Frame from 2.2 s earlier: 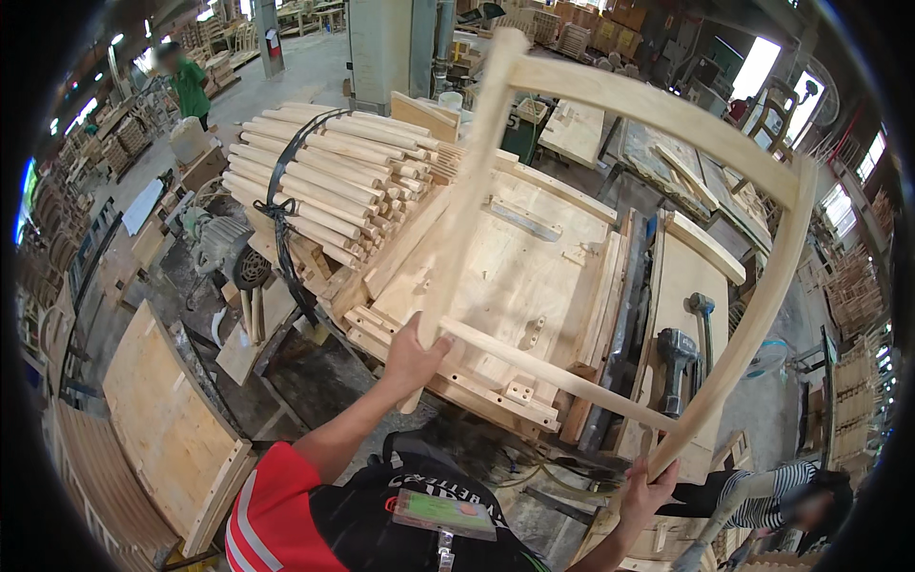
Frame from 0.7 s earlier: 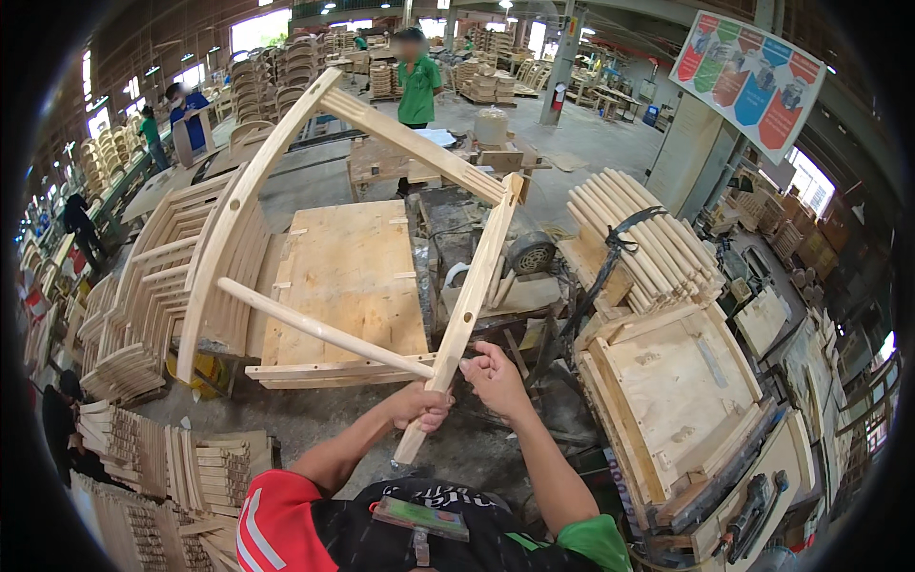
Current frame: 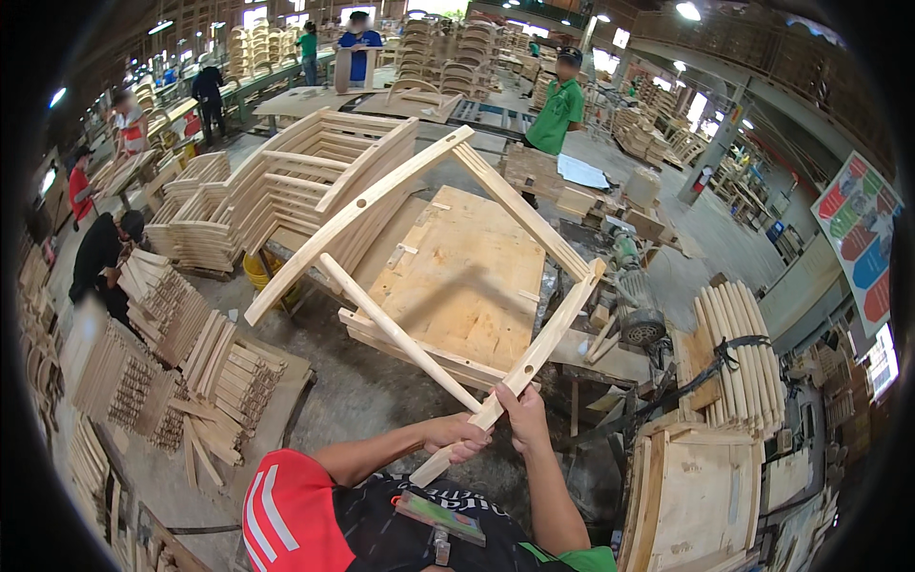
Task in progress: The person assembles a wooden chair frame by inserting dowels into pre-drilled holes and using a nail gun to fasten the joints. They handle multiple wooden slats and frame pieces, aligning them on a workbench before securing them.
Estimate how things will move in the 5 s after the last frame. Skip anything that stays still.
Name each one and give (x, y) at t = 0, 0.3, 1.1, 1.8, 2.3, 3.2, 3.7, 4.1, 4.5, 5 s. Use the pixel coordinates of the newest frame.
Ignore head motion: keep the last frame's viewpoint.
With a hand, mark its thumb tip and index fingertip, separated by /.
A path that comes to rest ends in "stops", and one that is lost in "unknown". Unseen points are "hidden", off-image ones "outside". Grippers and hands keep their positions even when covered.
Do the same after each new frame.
wooden chair frame with cross dowel: (397, 336) (392, 336) (423, 330) (469, 342) (507, 266) (498, 281) (472, 311) (461, 305) stops
left hand: (490, 440)/(484, 437) (486, 437)/(479, 434) (512, 421)/(514, 409) (363, 355)/(365, 358) (399, 301)/(394, 302) (432, 264)/(423, 256) (408, 296)/(395, 296) (396, 292)/(384, 292) stops
right hand: (498, 387)/(501, 379) (492, 383)/(496, 379) (517, 360)/(523, 360) (559, 351)/(566, 344) (619, 261)/(626, 256) (612, 257)/(608, 245) (547, 301)/(551, 299) (532, 293)/(542, 291) (528, 302)/(541, 297) (534, 352)/(537, 357)

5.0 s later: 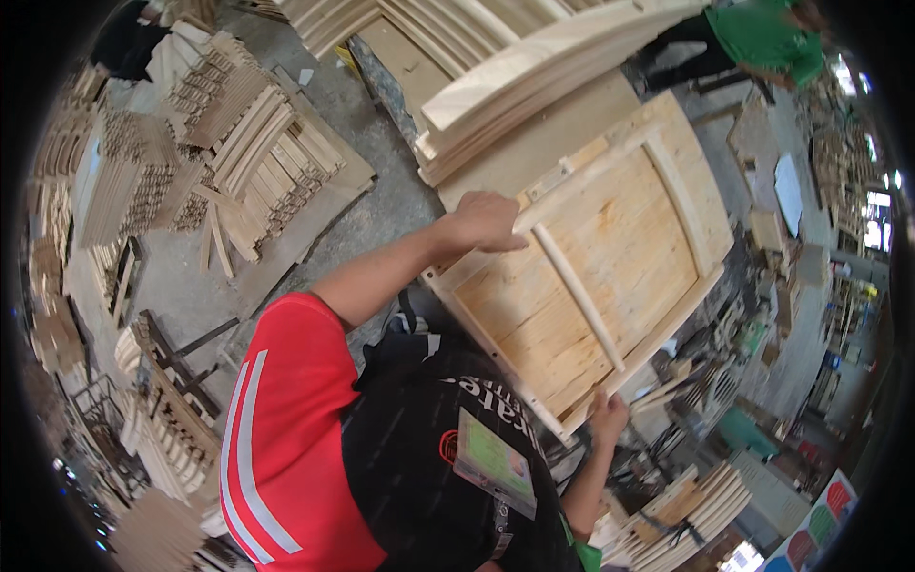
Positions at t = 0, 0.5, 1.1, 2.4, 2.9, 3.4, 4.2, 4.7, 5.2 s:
wooden chair frame with cross dowel: (579, 296) (575, 290) (581, 293) (843, 365) (892, 274) outside outside outside outside
left hand: (519, 244)/(499, 222) (514, 236)/(494, 214) (528, 237)/(508, 216) (727, 350)/(720, 348) outside/(759, 75) unknown
right hand: (603, 387)/(601, 387) (597, 378)/(602, 383) (627, 354)/(628, 354) (747, 331)/(737, 301) (765, 318)/(769, 320) (725, 241)/(748, 233) (592, 65)/(625, 72) (609, 44)/(621, 52) (616, 47)/(627, 50)

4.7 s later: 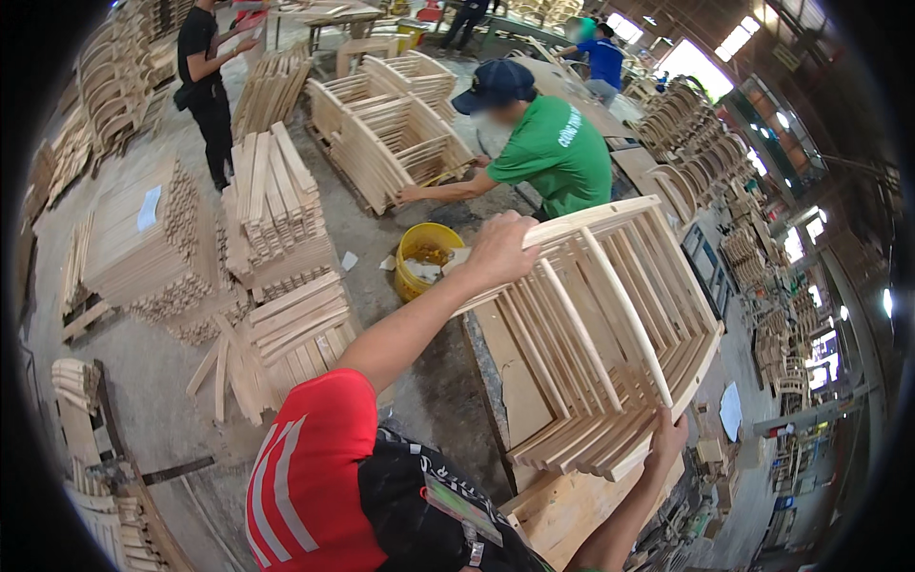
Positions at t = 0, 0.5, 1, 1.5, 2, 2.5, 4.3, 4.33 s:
left hand: (537, 246)/(535, 226) (539, 248)/(536, 231) (516, 240)/(512, 234) (498, 229)/(508, 231) (508, 234)/(500, 223) (514, 244)/(500, 226) (353, 466)/(340, 466) (348, 462)/(336, 463)
right hand: (663, 407)/(665, 408) (666, 409)/(667, 404) (655, 417)/(667, 406) (617, 447)/(653, 428) (623, 448)/(657, 424) (627, 441)/(655, 427) (457, 538)/(462, 528) (455, 533)/(460, 523)

